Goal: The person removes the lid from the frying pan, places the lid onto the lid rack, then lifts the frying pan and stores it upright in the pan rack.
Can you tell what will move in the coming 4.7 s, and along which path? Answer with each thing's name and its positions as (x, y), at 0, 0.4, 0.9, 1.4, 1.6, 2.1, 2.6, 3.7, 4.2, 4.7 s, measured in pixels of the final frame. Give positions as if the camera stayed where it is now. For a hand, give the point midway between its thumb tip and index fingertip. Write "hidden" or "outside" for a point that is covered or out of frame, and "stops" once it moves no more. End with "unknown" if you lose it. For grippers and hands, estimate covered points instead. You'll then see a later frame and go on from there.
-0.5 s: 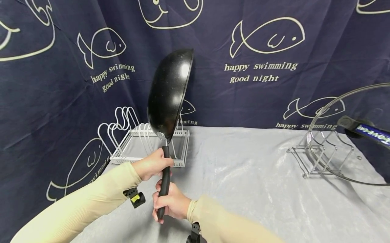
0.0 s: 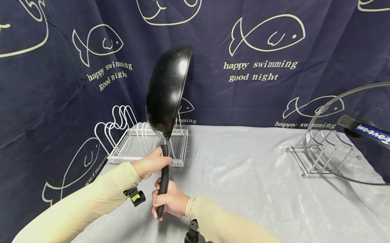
black frying pan: (168, 99) (168, 98) (171, 103) (172, 107) (173, 108) (174, 113) (173, 116) (170, 121) (168, 121) (167, 123)
left hand: (173, 164) (174, 163) (176, 165) (176, 168) (176, 169) (177, 173) (177, 175) (177, 178) stops
right hand: (159, 198) (161, 197) (161, 199) (163, 201) (162, 202) (163, 206) (164, 208) (165, 212) (162, 212) (158, 216)

